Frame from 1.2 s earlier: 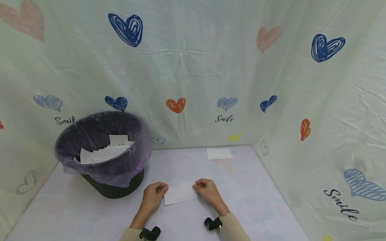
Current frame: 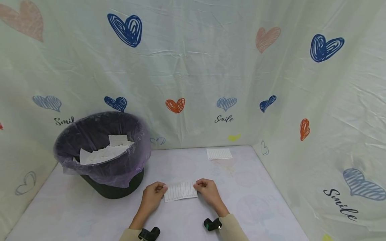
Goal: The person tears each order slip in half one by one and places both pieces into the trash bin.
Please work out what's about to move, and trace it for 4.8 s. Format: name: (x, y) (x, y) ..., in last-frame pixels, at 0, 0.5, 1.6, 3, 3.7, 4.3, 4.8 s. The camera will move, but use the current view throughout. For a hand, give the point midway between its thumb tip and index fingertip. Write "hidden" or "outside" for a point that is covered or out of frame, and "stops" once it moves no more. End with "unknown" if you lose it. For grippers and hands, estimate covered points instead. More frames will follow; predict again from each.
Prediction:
white printed order slip: (180, 191) (181, 191) (181, 190) (181, 185) (172, 183) (172, 183) (174, 180)

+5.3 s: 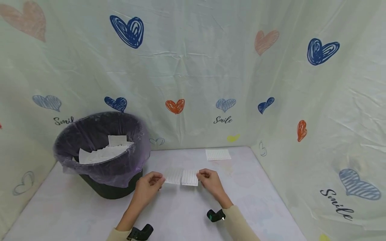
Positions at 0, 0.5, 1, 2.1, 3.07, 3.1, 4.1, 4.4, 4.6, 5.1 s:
white printed order slip: (173, 178) (173, 170) (167, 163) (139, 154) (103, 141) (102, 141) (87, 145) (86, 149) (89, 152) hidden
torn half of white order slip: (190, 178) (190, 170) (183, 162) (159, 135) (131, 126) (130, 126) (124, 134) (123, 135) (122, 135) hidden
left hand: (161, 180) (161, 174) (153, 169) (119, 161) (80, 147) (79, 147) (64, 148) (65, 147) (66, 146) (84, 147)
right hand: (195, 176) (194, 168) (185, 160) (165, 133) (136, 120) (135, 121) (129, 130) (128, 130) (126, 131) (143, 126)

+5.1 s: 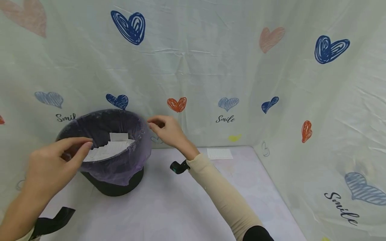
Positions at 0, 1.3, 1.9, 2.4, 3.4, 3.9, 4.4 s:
white printed order slip: (220, 153) (220, 153) (218, 153) (207, 163) (186, 185) (188, 186) (183, 187)
left hand: (84, 145) (152, 178) (164, 189) (168, 192) (170, 195) (171, 196) (169, 193)
right hand: (144, 124) (218, 154) (220, 161) (209, 174) (191, 190) (192, 187) (188, 185)

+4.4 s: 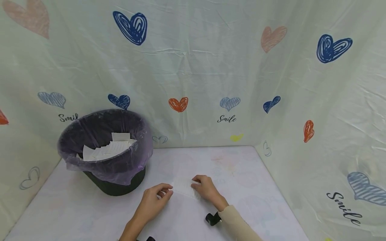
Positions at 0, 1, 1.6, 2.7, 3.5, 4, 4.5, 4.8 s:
white printed order slip: (185, 187) (177, 197) (176, 200) (173, 199) (173, 197) (174, 195) stops
left hand: (170, 193) (170, 188) (170, 192) (168, 190) (162, 191) stops
right hand: (189, 185) (176, 191) (174, 193) (175, 191) (182, 189) (183, 188) stops

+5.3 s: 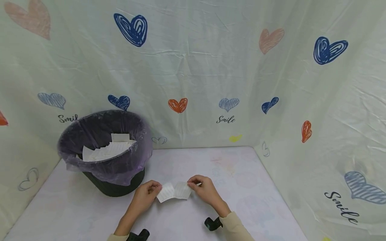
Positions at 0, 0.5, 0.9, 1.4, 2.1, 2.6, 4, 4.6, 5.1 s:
white printed order slip: (174, 191) (175, 191) (165, 191) (161, 196) (161, 195) (162, 192) (142, 169) (121, 154) (107, 142)
torn half of white order slip: hidden hidden (185, 190) (188, 187) (189, 184) (188, 178) (166, 150) (150, 138) (136, 132)
left hand: (158, 189) (159, 190) (157, 190) (152, 190) (152, 187) (153, 185) (131, 161) (107, 146) (90, 136)
right hand: (185, 186) (186, 185) (189, 184) (193, 182) (193, 179) (192, 173) (171, 144) (155, 131) (139, 125)

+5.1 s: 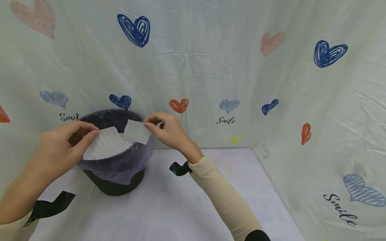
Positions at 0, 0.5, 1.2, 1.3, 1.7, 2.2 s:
white printed order slip: (109, 141) (96, 137) (96, 141) (95, 141) (102, 151) hidden
torn half of white order slip: (138, 132) (132, 127) (126, 129) (125, 130) (124, 131) hidden
left hand: (91, 135) (80, 130) (82, 133) (82, 134) (82, 136) (84, 139)
right hand: (141, 125) (134, 120) (126, 122) (126, 122) stops

